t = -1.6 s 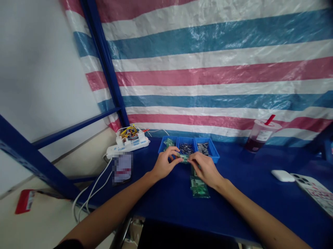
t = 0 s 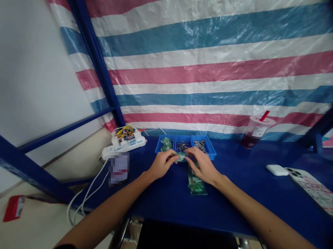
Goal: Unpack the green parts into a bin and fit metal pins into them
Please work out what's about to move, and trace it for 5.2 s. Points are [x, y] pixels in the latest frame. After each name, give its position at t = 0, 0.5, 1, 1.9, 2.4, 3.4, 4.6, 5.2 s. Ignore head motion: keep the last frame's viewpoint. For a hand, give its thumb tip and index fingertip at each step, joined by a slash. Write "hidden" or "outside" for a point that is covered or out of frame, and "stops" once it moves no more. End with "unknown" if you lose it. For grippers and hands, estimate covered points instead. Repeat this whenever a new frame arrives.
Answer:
left hand: [178, 157]/[178, 159] [178, 156]/[176, 164] [179, 157]/[177, 159] [179, 158]/[177, 155] [175, 154]/[178, 152] [178, 155]/[177, 155] [182, 162]/[180, 160] [181, 162]/[181, 163]
right hand: [188, 160]/[184, 152] [190, 160]/[183, 160] [187, 159]/[185, 155] [187, 155]/[187, 154] [190, 154]/[187, 155] [189, 158]/[187, 154] [185, 161]/[185, 159] [183, 164]/[186, 166]

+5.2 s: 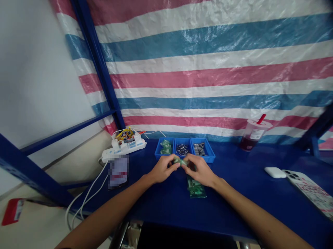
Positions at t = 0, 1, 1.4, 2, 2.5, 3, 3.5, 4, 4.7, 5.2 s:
small clear bag of green parts: [180, 161] [181, 163] [180, 160] [181, 161] [166, 144] stops
small clear bag of green parts: hidden hidden hidden hidden [192, 169] [192, 169] [192, 169] [192, 168] [189, 164] [193, 159]
left hand: [181, 165]/[180, 165] [181, 166]/[180, 166] [181, 163]/[179, 162] [182, 165]/[181, 160] [159, 142]/[161, 143] [168, 149]/[169, 151] [171, 151]/[171, 154] [173, 153]/[173, 156] [166, 148]/[170, 146] [176, 157]/[178, 152]
right hand: [183, 166]/[185, 168] [183, 168]/[183, 169] [187, 162]/[183, 156] [187, 161]/[185, 163] [187, 161]/[184, 159] [191, 158]/[189, 159] [191, 170]/[192, 163] [192, 171]/[193, 167] [190, 159]/[191, 161] [195, 152]/[196, 154]

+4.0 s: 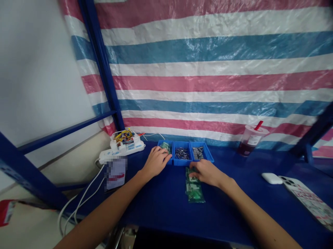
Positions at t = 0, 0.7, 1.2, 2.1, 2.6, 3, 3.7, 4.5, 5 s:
small clear bag of green parts: [191, 172] [189, 167] [193, 163] [191, 164] [191, 159] [184, 166] [180, 166] stops
left hand: [172, 156]/[172, 159] [165, 151]/[170, 149] [175, 161]/[177, 155] [174, 159]/[177, 158] [176, 160]/[178, 153] [177, 165]/[181, 164] [181, 170]/[180, 167] [181, 168]/[178, 174] [178, 163]/[175, 176]
right hand: [190, 174]/[191, 171] [189, 163]/[190, 165] [194, 156]/[195, 158] [192, 160]/[191, 161] [193, 154]/[195, 159] [186, 160]/[188, 162] [185, 163]/[186, 168] [182, 167]/[188, 173] [188, 167]/[181, 162]

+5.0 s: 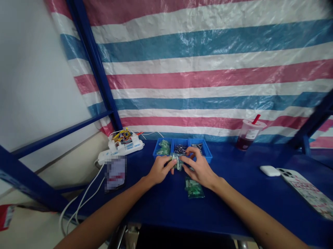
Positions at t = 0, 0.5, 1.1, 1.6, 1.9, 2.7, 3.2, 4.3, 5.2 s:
small clear bag of green parts: [177, 162] [177, 161] [179, 158] [177, 155] [179, 160] [178, 159] [178, 159] [178, 159] [164, 143]
left hand: [176, 160]/[174, 173] [173, 159]/[172, 172] [177, 162]/[175, 162] [176, 159]/[176, 148] [178, 163]/[177, 146] [175, 159]/[171, 165] [171, 155]/[175, 156] [176, 161]/[174, 168] [163, 140]/[163, 137]
right hand: [186, 164]/[179, 159] [185, 166]/[180, 166] [182, 163]/[182, 158] [190, 162]/[179, 156] [189, 162]/[180, 159] [189, 162]/[178, 158] [186, 161]/[181, 159] [186, 162]/[180, 160] [185, 158]/[183, 156]

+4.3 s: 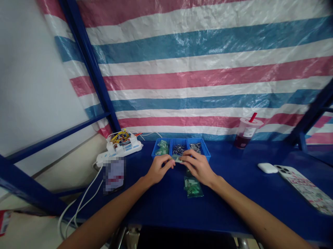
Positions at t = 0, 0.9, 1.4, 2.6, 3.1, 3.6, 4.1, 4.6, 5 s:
small clear bag of green parts: [177, 159] [163, 143] hidden [163, 146] stops
small clear bag of green parts: hidden [190, 172] [190, 172] [192, 169] [186, 157] [184, 159] [178, 155] [181, 157] [182, 157]
left hand: [175, 161]/[173, 167] [161, 140]/[161, 138] unknown
right hand: [184, 162]/[179, 160] [184, 157]/[182, 156] [184, 162]/[185, 165] [193, 173]/[193, 169] [186, 160]/[188, 159] [185, 162]/[185, 162] [187, 159]/[184, 154] stops

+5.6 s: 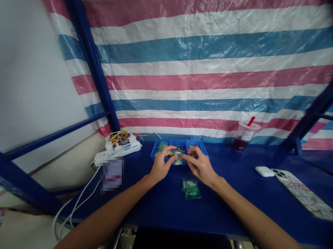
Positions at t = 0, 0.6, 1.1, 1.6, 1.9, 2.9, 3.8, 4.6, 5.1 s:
small clear bag of green parts: [177, 157] [181, 158] [178, 154] [179, 156] [180, 157] [157, 144] [162, 149] stops
small clear bag of green parts: [190, 185] [190, 185] [190, 185] [190, 185] [190, 185] [190, 185] [189, 186] [187, 179] [184, 167]
left hand: [177, 156]/[176, 149] [176, 158]/[178, 162] [176, 156]/[176, 159] [177, 157]/[178, 161] [174, 155]/[177, 151] [155, 142]/[156, 135] [163, 147]/[164, 147] [166, 147]/[169, 142] [180, 164]/[181, 160]
right hand: [190, 160]/[180, 156] [187, 158]/[185, 162] [190, 159]/[184, 149] [189, 160]/[180, 155] [188, 160]/[183, 156] [178, 175]/[183, 175] [181, 190]/[184, 180] [181, 173]/[186, 177] [185, 161]/[183, 164]

